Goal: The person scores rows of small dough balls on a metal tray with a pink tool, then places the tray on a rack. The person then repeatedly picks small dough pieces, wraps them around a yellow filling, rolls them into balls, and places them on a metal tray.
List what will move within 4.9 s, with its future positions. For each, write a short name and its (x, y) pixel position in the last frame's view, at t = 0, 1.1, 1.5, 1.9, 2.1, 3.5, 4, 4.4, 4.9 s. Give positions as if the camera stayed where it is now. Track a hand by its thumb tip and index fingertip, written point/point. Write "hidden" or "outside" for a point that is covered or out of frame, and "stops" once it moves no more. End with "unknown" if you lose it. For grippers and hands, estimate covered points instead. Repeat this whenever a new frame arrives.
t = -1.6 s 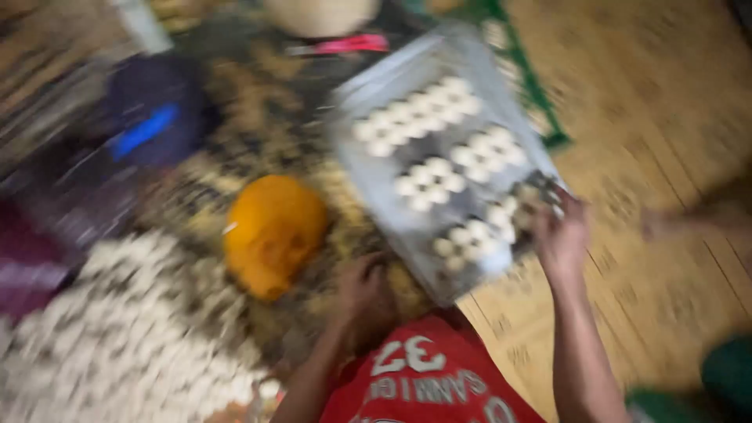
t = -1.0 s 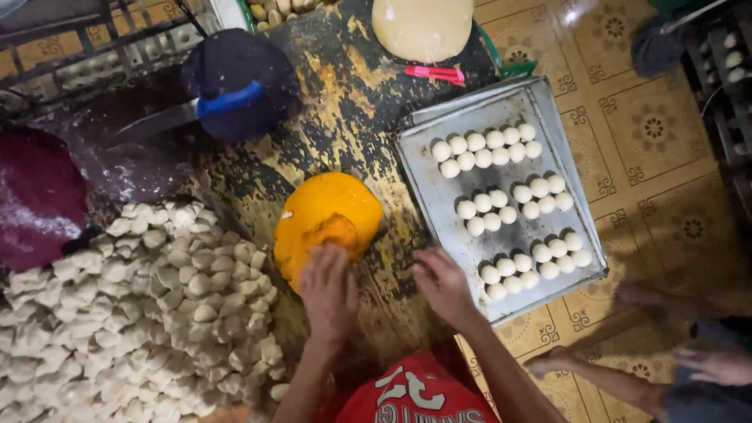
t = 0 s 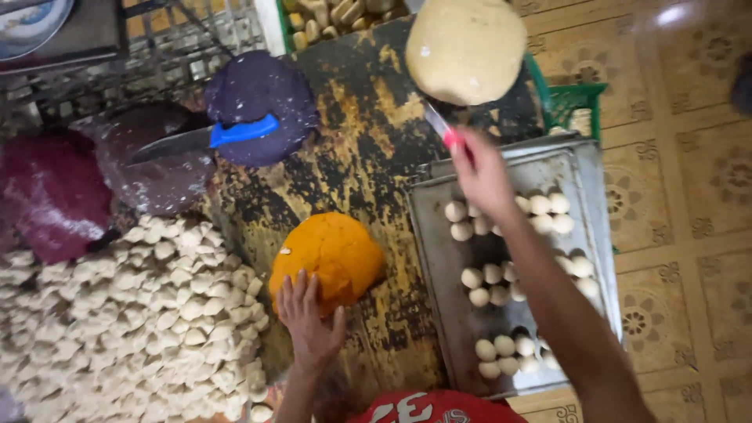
metal tray of dough balls: (517, 270) (515, 320) (522, 318) (505, 311) stops
pink-handled knife: (449, 136) outside (638, 397) (495, 357) (476, 333) outside (468, 306) (488, 365) (491, 393)
left hand: (339, 306)/(315, 275) (479, 407)/(477, 378) outside (443, 341)/(431, 313) (444, 321)/(436, 291) (447, 411)/(445, 390) (452, 311)/(452, 291) (456, 331)/(455, 312) (475, 402)/(473, 381)
right hand: (457, 145)/(451, 131) outside outside/(643, 414) (490, 387)/(490, 366) (473, 362)/(472, 341) outside/(456, 422) (462, 326)/(457, 297) (477, 380)/(468, 346) outside/(477, 387)

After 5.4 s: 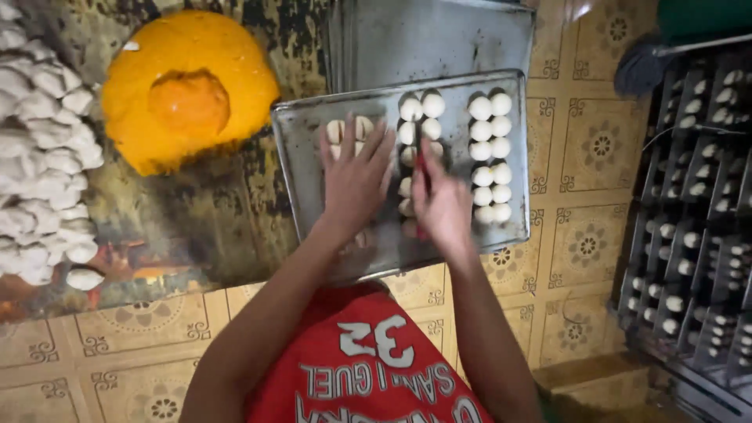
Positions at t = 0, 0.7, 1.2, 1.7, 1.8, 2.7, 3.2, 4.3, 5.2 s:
pink-handled knife: (421, 172) (432, 234) (441, 310) (448, 148) (449, 169) (464, 306) (499, 153) (533, 307) (544, 225)
left hand: (389, 161)/(395, 129) (412, 195)/(414, 169) (414, 244)/(413, 223) (435, 124)/(437, 98) (433, 127)/(437, 106) (438, 240)/(440, 225) (494, 129)/(496, 105) (501, 235)/(503, 217) (517, 152)/(521, 134)
right hand: (414, 176)/(416, 144) (423, 231)/(423, 197) (429, 310)/(421, 276) (439, 144)/(439, 109) (443, 172)/(440, 138) (450, 309)/(441, 281) (491, 145)/(492, 113) (520, 300)/(509, 270) (531, 218)/(521, 186)

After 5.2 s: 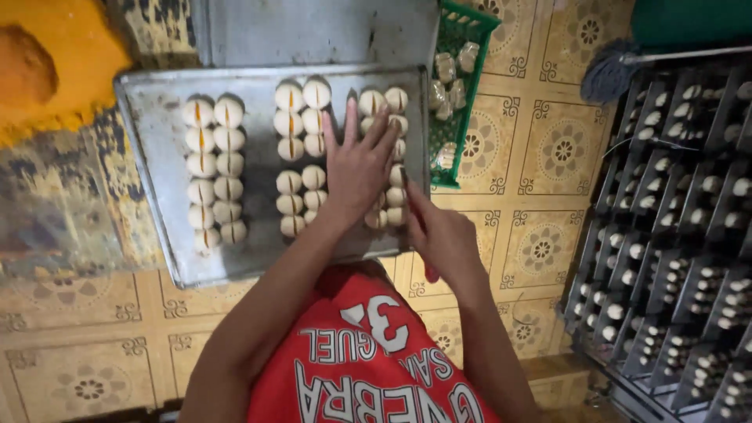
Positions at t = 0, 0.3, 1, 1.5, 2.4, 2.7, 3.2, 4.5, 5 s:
metal tray of dough balls: (280, 170) (280, 170) (281, 163) (282, 190) (282, 160) stops
pink-handled knife: (419, 226) (411, 235) (441, 230) (427, 145) (168, 99) (210, 149) (235, 110) (362, 149) (198, 208)
left hand: (395, 144)/(399, 123) (397, 197)/(399, 178) (181, 206)/(168, 197) (317, 382)/(301, 367) (170, 107)/(146, 45) (179, 99)/(157, 46) (229, 98)/(216, 49) (305, 102)/(295, 59) (196, 201)/(175, 151)
right hand: (405, 218)/(401, 182) (403, 231)/(402, 197) (442, 238)/(442, 227) (423, 162)/(423, 147) (163, 102)/(156, 47) (194, 145)/(191, 92) (230, 109)/(223, 57) (354, 149)/(359, 104) (193, 215)/(188, 169)

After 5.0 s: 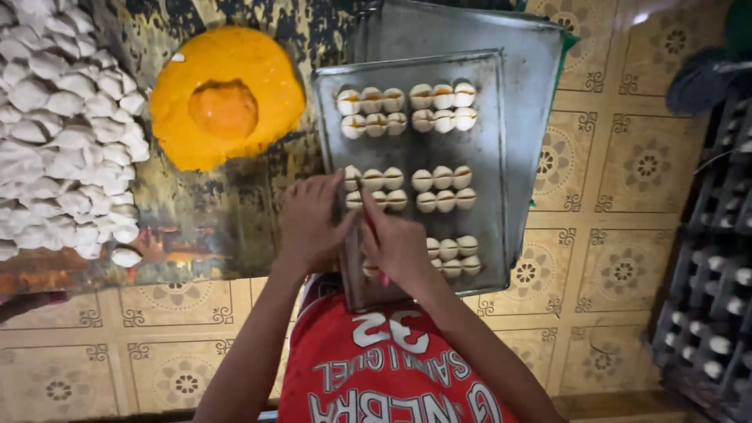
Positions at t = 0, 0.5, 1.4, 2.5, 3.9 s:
pink-handled knife: (369, 221) (373, 215) (465, 271) (418, 311) (444, 308)
left hand: (354, 216)/(345, 174) (365, 214)/(363, 176) (429, 208)/(430, 175) (375, 267)/(373, 239) (434, 286)/(436, 263)
right hand: (365, 227)/(363, 189) (375, 222)/(373, 185) (456, 257)/(452, 217) (413, 312)/(412, 274) (444, 317)/(442, 279)

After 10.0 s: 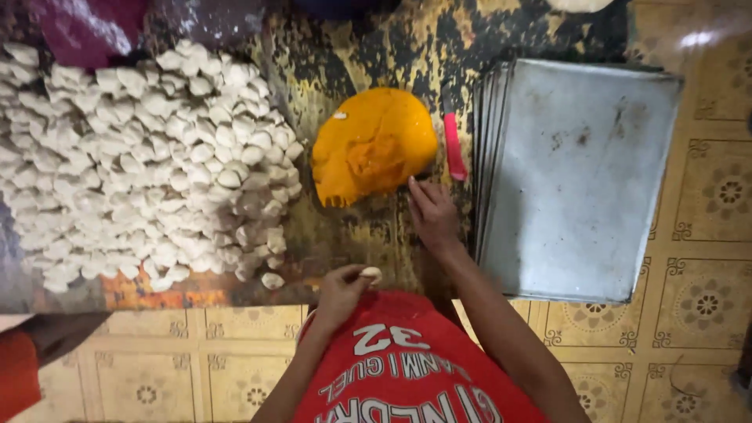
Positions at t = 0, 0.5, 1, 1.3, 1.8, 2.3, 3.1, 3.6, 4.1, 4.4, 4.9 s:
small white dough piece: (370, 275) (353, 244) (341, 242) (340, 244) (375, 239) (394, 235) (427, 229) (470, 170) (523, 100) stops
small white dough piece: hidden hidden hidden hidden hidden hidden hidden hidden hidden (295, 244) (358, 262)
pinch of yellow filling: hidden (386, 206) (340, 242) hidden hidden hidden hidden hidden hidden hidden hidden
left hand: (372, 278)/(372, 268) (358, 250)/(355, 242) (339, 248)/(340, 234) (344, 253)/(345, 234) (374, 248)/(378, 233) (381, 254)/(392, 233) (421, 229)/(422, 220) (424, 225)/(428, 209) (264, 217)/(257, 211) (300, 250)/(294, 238) (354, 267)/(353, 254)
right hand: (409, 196)/(409, 179) (380, 207)/(386, 208) (348, 257)/(346, 242) (340, 268)/(338, 245) (381, 246)/(380, 240) (387, 248)/(384, 239) (430, 228)/(434, 212) (534, 88)/(532, 83) (405, 236)/(408, 234) (388, 218)/(389, 206) (378, 199)/(385, 200)

